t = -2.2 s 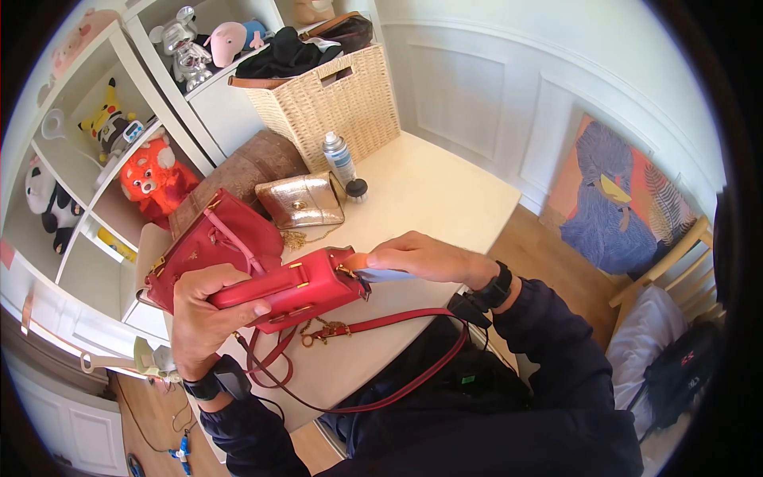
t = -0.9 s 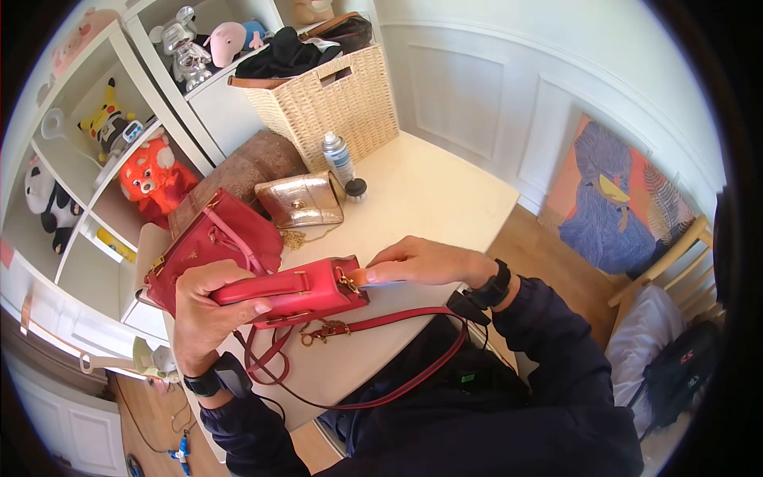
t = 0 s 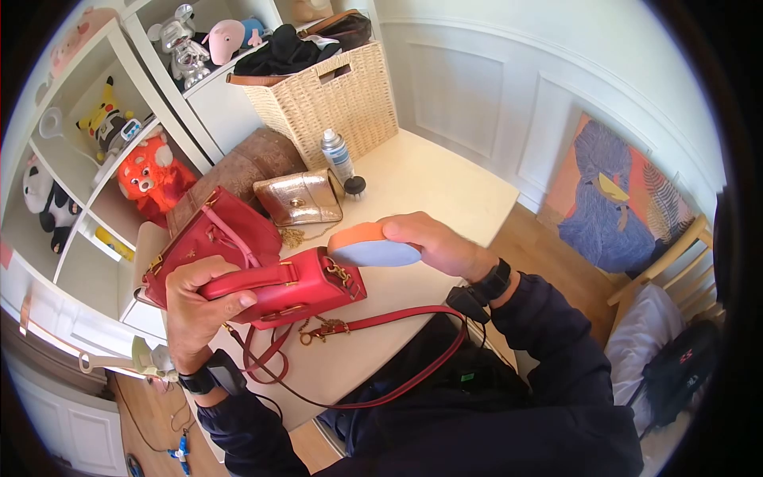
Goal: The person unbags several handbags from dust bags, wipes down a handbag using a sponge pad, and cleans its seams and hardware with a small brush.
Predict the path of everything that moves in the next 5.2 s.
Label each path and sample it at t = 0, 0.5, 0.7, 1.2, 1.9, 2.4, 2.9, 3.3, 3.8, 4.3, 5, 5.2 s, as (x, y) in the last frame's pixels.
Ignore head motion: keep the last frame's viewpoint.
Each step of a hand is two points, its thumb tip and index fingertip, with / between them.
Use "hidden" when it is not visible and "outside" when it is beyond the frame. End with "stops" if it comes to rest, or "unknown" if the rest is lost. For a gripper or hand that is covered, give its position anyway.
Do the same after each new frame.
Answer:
small red handbag with V logo: (290, 287) (278, 293) (279, 293) (256, 279) (247, 279) (240, 281) (245, 282) (245, 280) (244, 279) (246, 281) (243, 272) (244, 260)
round orange sponge pad: (373, 246) (359, 261) (360, 265) (361, 242) (294, 236) (264, 244) (263, 220) (269, 216) (292, 245) (292, 288) (273, 341) (233, 322)
left hand: (258, 299)/(243, 286) (227, 311)/(214, 294) (228, 311)/(215, 293) (187, 247)/(197, 238) (209, 245)/(204, 234) (211, 252)/(204, 246) (209, 254)/(205, 247) (208, 256)/(206, 248) (207, 256)/(204, 247) (208, 255)/(207, 249) (208, 246)/(208, 250) (207, 246)/(208, 248)
right hand: (384, 228)/(365, 244) (367, 254)/(352, 256) (364, 263)/(359, 266) (365, 255)/(357, 229) (292, 258)/(292, 221) (256, 267)/(262, 229) (269, 251)/(253, 213) (281, 242)/(256, 214) (300, 273)/(274, 247) (302, 315)/(280, 283) (292, 380)/(257, 329) (242, 358)/(219, 299)

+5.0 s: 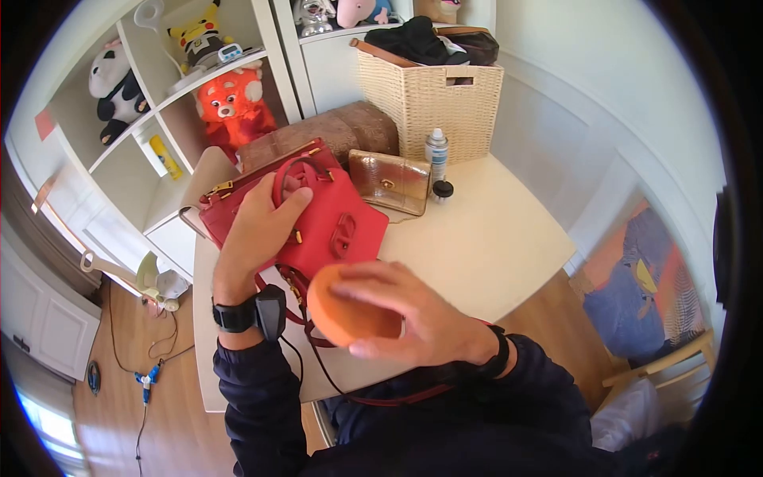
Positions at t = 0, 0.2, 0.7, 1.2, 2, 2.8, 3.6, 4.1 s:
small red handbag with V logo: (329, 229) (334, 217) (330, 233) (329, 239) (326, 244) (318, 165) (299, 156) (214, 169)
round orange sponge pad: (352, 308) (318, 274) (338, 310) (363, 285) (359, 337) (460, 200) outside (297, 138)
left hand: (306, 189)/(298, 194) (304, 189)/(297, 192) (304, 193)/(297, 195) (305, 193)/(297, 195) (313, 233)/(293, 196) (232, 178)/(253, 154) (205, 192)/(233, 153) (173, 255)/(158, 149)
right hand: (356, 353)/(338, 290) (313, 315)/(311, 246) (333, 339)/(332, 292) (360, 311)/(362, 276) (359, 364)/(351, 323) (465, 251)/(463, 174) (408, 102)/outside (365, 341)/(177, 130)

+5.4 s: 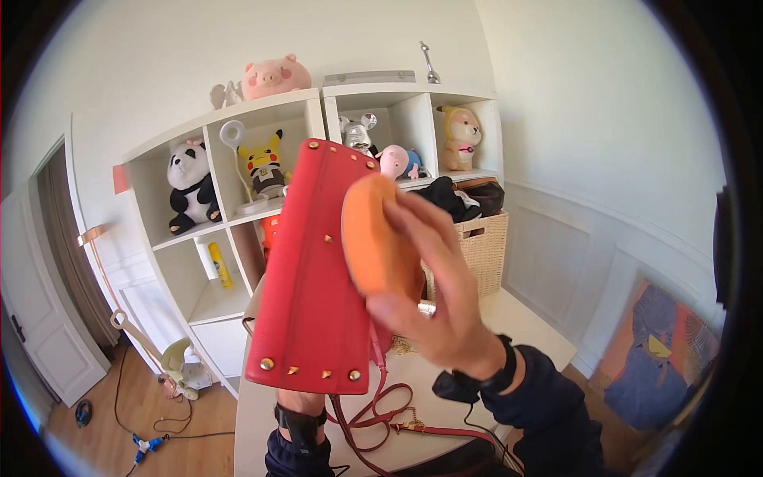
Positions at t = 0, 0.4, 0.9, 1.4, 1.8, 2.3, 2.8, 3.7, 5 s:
small red handbag with V logo: (316, 268) (286, 274) (280, 253) (312, 255) (308, 242) (299, 259) (290, 265) (242, 391) (259, 399)
round orange sponge pad: (381, 244) (358, 268) (328, 337) (369, 237) (327, 317) (369, 264) (391, 263) (361, 378) (350, 450)
left hand: (289, 322)/(315, 307) (288, 318)/(316, 307) (291, 324)/(320, 317) (313, 310)/(348, 321) (314, 322)/(343, 332) (321, 315)/(350, 328) (323, 314)/(340, 332) (301, 304)/(317, 318) (288, 308)/(302, 298)
right hand: (372, 308)/(390, 209) (352, 348)/(367, 233) (325, 404)/(339, 301) (351, 291)/(381, 207) (324, 374)/(318, 320) (350, 320)/(380, 236) (371, 307)/(398, 240) (369, 428)/(352, 363) (362, 474)/(343, 423)

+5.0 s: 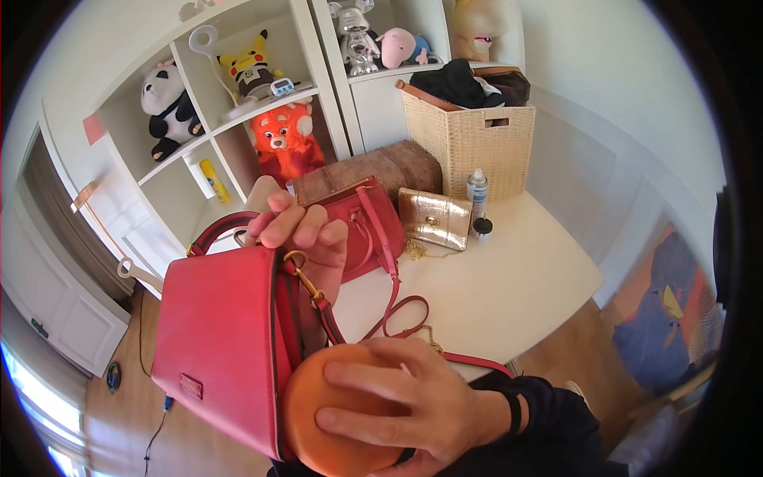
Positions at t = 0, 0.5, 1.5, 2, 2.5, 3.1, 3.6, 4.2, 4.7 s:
small red handbag with V logo: (229, 346) (239, 350) (247, 348) (264, 353) (311, 316) (329, 292) (323, 297) (329, 292) (345, 275)
round orange sponge pad: (346, 410) (359, 328) (426, 348) (362, 429) (446, 406) (358, 331) (385, 366) (422, 369) (434, 332)
left hand: (259, 214)/(272, 198) (266, 218)/(277, 202) (193, 231)/(197, 211) (190, 235)/(197, 213) (210, 212)/(224, 199) (231, 208)/(241, 197) (213, 221)/(219, 207) (211, 223)/(221, 206) (268, 209)/(263, 191)
right hand: (364, 437)/(333, 378) (366, 386)/(340, 326) (423, 402)/(420, 323) outside/(363, 420) (500, 467)/(454, 417) (371, 385)/(331, 335) (396, 405)/(370, 366) (400, 401)/(404, 371) (434, 353)/(427, 314)

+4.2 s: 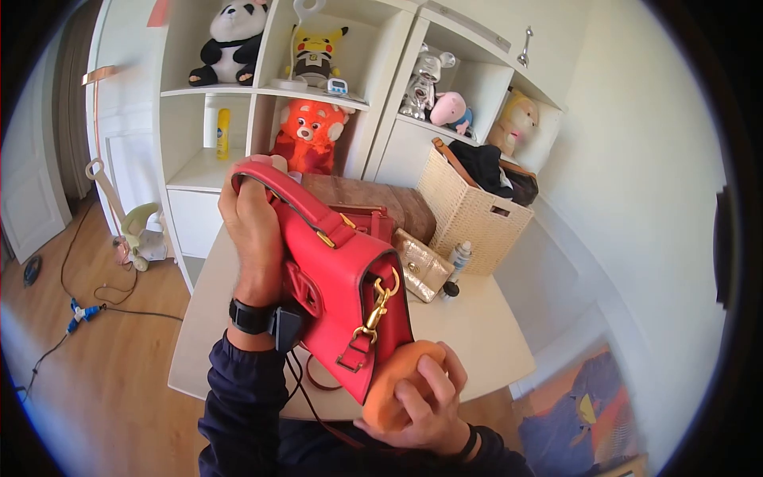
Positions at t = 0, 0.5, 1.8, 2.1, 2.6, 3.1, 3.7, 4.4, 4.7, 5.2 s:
small red handbag with V logo: (339, 292) (355, 283) (365, 286) (369, 279) (358, 284) (336, 275) (340, 283) (347, 282) (345, 285) (346, 291)
round orange sponge pad: (403, 385) (406, 360) (387, 303) (362, 315) (387, 299) (378, 291) (382, 296) (325, 323) (354, 320) (362, 318)
left hand: (255, 173)/(273, 164) (314, 192)/(319, 174) (380, 241)/(364, 254) (373, 237)/(359, 252) (363, 254)/(355, 252) (324, 257)/(310, 245) (313, 260)/(311, 280) (322, 263)/(320, 284) (323, 265)/(316, 288) (322, 267)/(315, 290)
right hand: (366, 412)/(396, 382) (398, 378)/(406, 342) (377, 328)/(396, 290) (355, 338)/(363, 305) (380, 318)/(399, 289) (358, 313)/(387, 275) (365, 320)/(383, 277) (314, 361)/(317, 306) (343, 355)/(347, 304) (348, 346)/(362, 298)

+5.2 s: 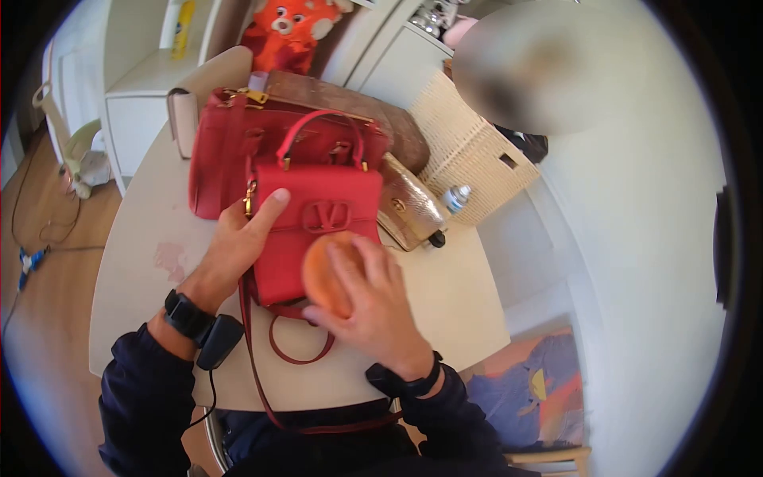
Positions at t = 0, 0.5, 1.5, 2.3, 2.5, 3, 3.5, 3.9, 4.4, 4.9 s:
small red handbag with V logo: (312, 231) (316, 230) (313, 232) (311, 231) (311, 230) (319, 226) (296, 222) (278, 204) (266, 199) (267, 200)
round orange sponge pad: (334, 274) (342, 279) (372, 269) (363, 264) (364, 261) (307, 283) (367, 266) (373, 273) (358, 273) (433, 309)
left hand: (282, 194)/(269, 226) (285, 192)/(281, 206) (285, 195)/(275, 214) (279, 189)/(274, 211) (283, 192)/(273, 217) (280, 188)/(273, 213) (268, 187)/(260, 190) (262, 183)/(252, 182) (249, 181)/(236, 181) (234, 214)/(236, 169)
right hand: (312, 312)/(336, 246) (315, 324)/(329, 258) (344, 306)/(370, 249) (337, 300)/(365, 243) (334, 293)/(366, 239) (279, 322)/(304, 255) (337, 298)/(363, 244) (370, 305)/(367, 260) (357, 294)/(355, 258) (446, 342)/(452, 309)

